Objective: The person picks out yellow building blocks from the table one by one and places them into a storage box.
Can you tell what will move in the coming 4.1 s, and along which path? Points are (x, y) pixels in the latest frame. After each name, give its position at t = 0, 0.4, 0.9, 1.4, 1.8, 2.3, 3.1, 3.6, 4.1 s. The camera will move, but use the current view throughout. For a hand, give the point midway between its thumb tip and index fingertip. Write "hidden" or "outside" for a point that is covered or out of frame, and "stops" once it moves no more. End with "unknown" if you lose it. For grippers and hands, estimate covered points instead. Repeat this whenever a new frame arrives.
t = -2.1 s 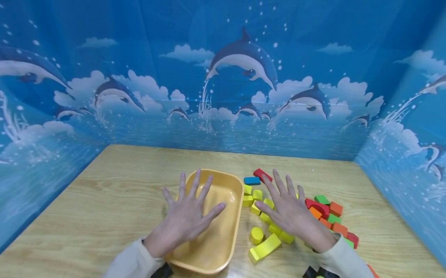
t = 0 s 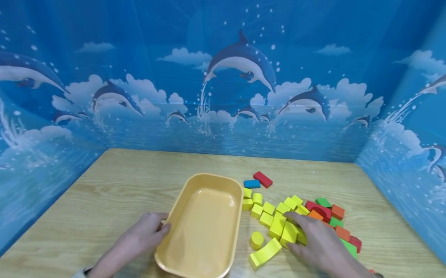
pair of yellow blocks (cube and bar): (291, 234) (277, 220) (245, 215) (208, 232) (185, 254) (185, 253) (189, 251) stops
small yellow arch block: (302, 211) (302, 211) (302, 211) (302, 211) (302, 211) (302, 211) (302, 211) (302, 211) (294, 214)
right hand: (283, 232) (270, 219) (237, 214) (201, 233) (179, 255) (181, 255) (263, 200) (297, 209) (292, 211)

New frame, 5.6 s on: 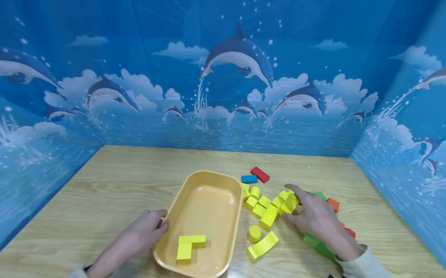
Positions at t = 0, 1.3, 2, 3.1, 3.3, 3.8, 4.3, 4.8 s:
small yellow arch block: (289, 205) (232, 210) (217, 226) stops
flat yellow square block: (291, 192) (291, 192) (291, 192) (293, 195) (293, 195) (291, 192) (251, 206) (198, 228)
right hand: (283, 201) (226, 208) (211, 223) (289, 196) (289, 196) (288, 194) (250, 208) (200, 229)

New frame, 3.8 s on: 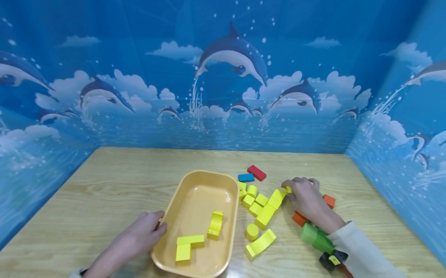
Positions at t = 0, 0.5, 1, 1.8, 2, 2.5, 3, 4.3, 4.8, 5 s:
flat yellow square block: (287, 190) (248, 204) (195, 228) (193, 219) stops
yellow cube block: (279, 195) (279, 195) (279, 195) (279, 195) (279, 195) (279, 195) (278, 196) (239, 187) (222, 198) (221, 202)
right hand: (284, 192) (247, 206) (196, 229) (194, 216) (213, 201) (270, 195) (280, 195) (238, 186) (219, 194) (221, 200)

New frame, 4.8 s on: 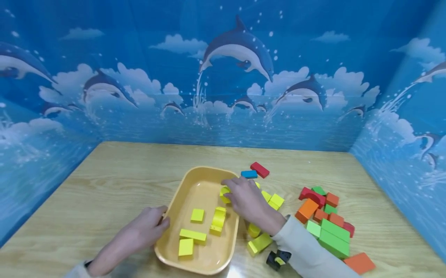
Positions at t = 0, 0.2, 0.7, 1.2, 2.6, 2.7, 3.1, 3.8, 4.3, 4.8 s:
yellow cube block: (276, 202) (276, 202) (276, 202) hidden (273, 191) (268, 190) (229, 214) (214, 249) stops
right hand: (223, 191) (224, 197) (225, 198) (251, 189) (271, 193) (267, 192) (227, 217) (208, 252) (242, 205) (261, 211)

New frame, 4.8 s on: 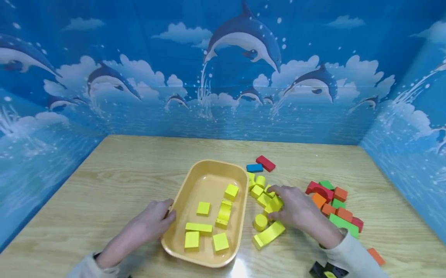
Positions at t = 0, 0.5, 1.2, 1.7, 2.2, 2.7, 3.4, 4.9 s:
thick yellow rectangular block: (273, 205) (272, 191) (222, 188) (217, 198) stops
long yellow arch block: (269, 235) (269, 235) (269, 235) (269, 235) (269, 235) (268, 233) (268, 237) (256, 174)
right hand: (267, 206) (265, 193) (217, 188) (211, 199) (221, 199) (267, 231) (271, 237) (263, 172)

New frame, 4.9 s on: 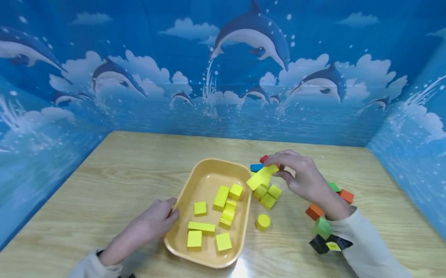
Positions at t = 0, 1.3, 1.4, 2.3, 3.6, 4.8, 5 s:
long yellow arch block: (263, 176) (227, 180) (226, 180) stops
yellow cylinder block: (263, 222) (263, 222) (263, 222) (263, 222) (261, 220) (241, 206) (224, 208)
right hand: (268, 172) (231, 180) (231, 180) (235, 182) (256, 224) (233, 211) (219, 213)

